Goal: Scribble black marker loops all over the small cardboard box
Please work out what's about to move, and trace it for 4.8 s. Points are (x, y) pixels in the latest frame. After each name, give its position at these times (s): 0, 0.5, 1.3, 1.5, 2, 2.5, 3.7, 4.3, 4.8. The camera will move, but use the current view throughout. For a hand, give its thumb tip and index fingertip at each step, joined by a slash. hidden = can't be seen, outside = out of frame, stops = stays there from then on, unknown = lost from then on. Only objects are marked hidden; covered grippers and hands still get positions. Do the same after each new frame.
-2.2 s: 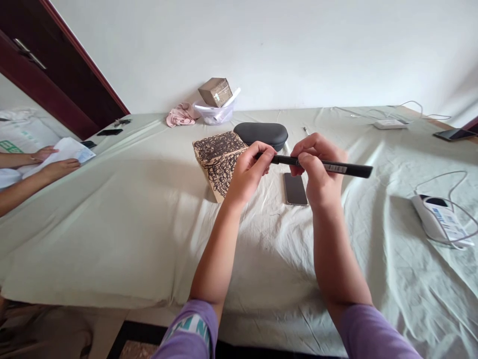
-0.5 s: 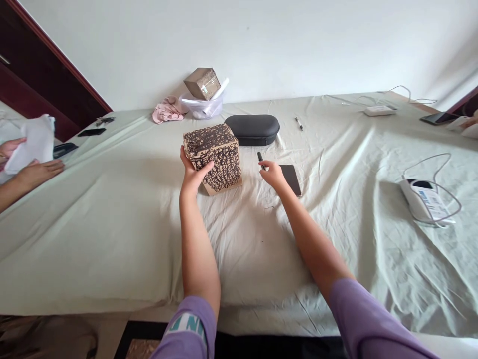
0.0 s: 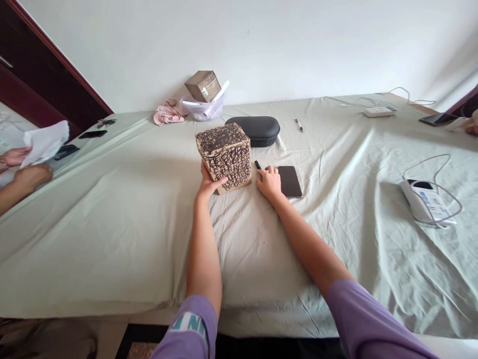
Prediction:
small cardboard box with black scribbles: (225, 158) (227, 155) (229, 158) (230, 165) (234, 172) hidden (283, 177) (237, 190) (254, 178)
black marker: (259, 169) (258, 169) (263, 183) (263, 183) hidden hidden hidden hidden hidden
black smartphone: (289, 182) (289, 182) (289, 182) (289, 182) (289, 181) (302, 191) stops
left hand: (228, 179)/(206, 157) (231, 180)/(209, 159) (232, 182)/(210, 162) (233, 187)/(215, 168) (237, 197)/(219, 173) unknown
right hand: (259, 178)/(257, 172) (255, 179)/(254, 171) (256, 189)/(256, 173) (269, 193)/(266, 179) (280, 191)/(290, 178) unknown

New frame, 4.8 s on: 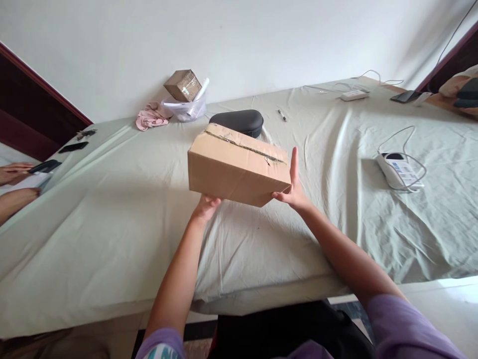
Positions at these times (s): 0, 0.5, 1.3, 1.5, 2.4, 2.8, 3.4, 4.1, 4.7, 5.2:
small cardboard box with black scribbles: (239, 166) (239, 176) (239, 170) (238, 166) (243, 176) hidden hidden (205, 166) (220, 169) (222, 167)
black marker: (244, 168) (244, 168) (244, 168) (244, 168) (244, 168) (244, 168) (244, 168) (244, 168) (246, 151) (248, 140)
black marker cap: hidden hidden hidden hidden hidden hidden hidden (239, 159) (248, 145) (256, 133)
left hand: (221, 200)/(219, 183) (222, 201)/(218, 186) (225, 201)/(206, 172) (226, 202)/(203, 173) (197, 192)/(206, 171) unknown
right hand: (271, 198)/(297, 146) (275, 202)/(291, 143) (274, 183)/(291, 145) (273, 184)/(294, 145) (277, 182)/(286, 150) unknown

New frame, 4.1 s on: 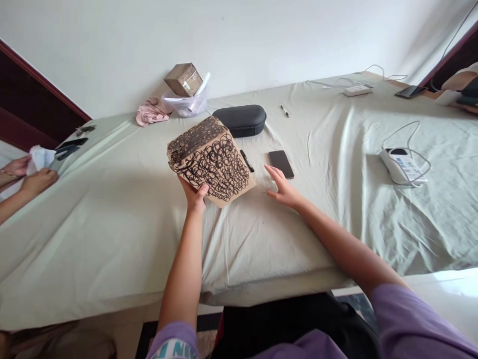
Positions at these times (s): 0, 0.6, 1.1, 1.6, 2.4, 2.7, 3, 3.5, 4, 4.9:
small cardboard box with black scribbles: (211, 161) (224, 164) (226, 162) (220, 162) (214, 164) (204, 163) (200, 162) (200, 163) (200, 162) (204, 157)
black marker: (247, 162) (254, 148) (260, 137) (253, 151) (247, 145) (251, 147) (247, 163) (245, 167) (251, 159) (255, 152)
black marker cap: (243, 155) (253, 140) (261, 128) (250, 146) (245, 162) hidden hidden hidden hidden (224, 155)
left hand: (210, 188)/(183, 160) (223, 190)/(207, 165) (223, 190)/(207, 166) (216, 186)/(205, 167) (202, 175)/(202, 168) (191, 171)/(192, 170) (188, 171)/(190, 169) (189, 171)/(189, 169) (193, 174)/(184, 166) (224, 196)/(196, 182)
right hand: (267, 193)/(262, 166) (252, 173)/(254, 166) (255, 145)/(256, 145) (249, 150)/(250, 157) (251, 150)/(250, 148) (237, 138)/(236, 147) (227, 164)/(232, 169) (227, 168)/(232, 172) (234, 152)/(235, 157) (234, 158)/(226, 145)

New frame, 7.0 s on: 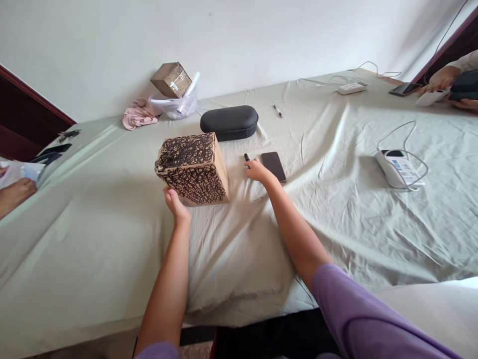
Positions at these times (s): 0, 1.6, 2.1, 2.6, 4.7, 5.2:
small cardboard box with black scribbles: (194, 171) hidden hidden (211, 174) (227, 117) (254, 103)
black marker: (248, 161) (251, 175) stops
black smartphone: (274, 167) (184, 185) (190, 187) (208, 147) (265, 174) (265, 174)
right hand: (247, 172)/(243, 165) (196, 149)/(157, 170) (210, 157)/(171, 174) (222, 114)/(206, 131) unknown

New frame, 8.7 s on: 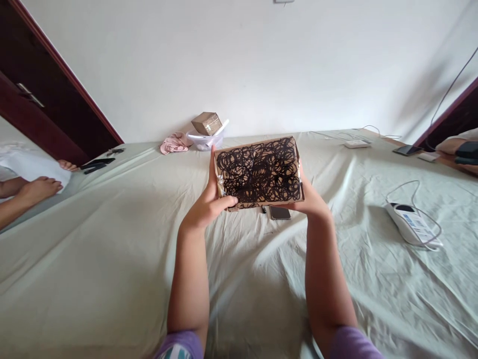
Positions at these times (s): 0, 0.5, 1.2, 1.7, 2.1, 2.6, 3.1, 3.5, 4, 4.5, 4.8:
small cardboard box with black scribbles: (258, 174) (242, 182) (228, 190) (228, 189) (228, 190) (226, 189) (224, 190) (223, 190) (223, 189) (222, 188) (219, 186)
black marker: (264, 210) (264, 210) (269, 188) (270, 194) (263, 194) (264, 200) (275, 184) (268, 191) (265, 191) stops
black marker cap: hidden (259, 192) (271, 174) (264, 178) (256, 190) (257, 194) (256, 194) hidden hidden hidden hidden

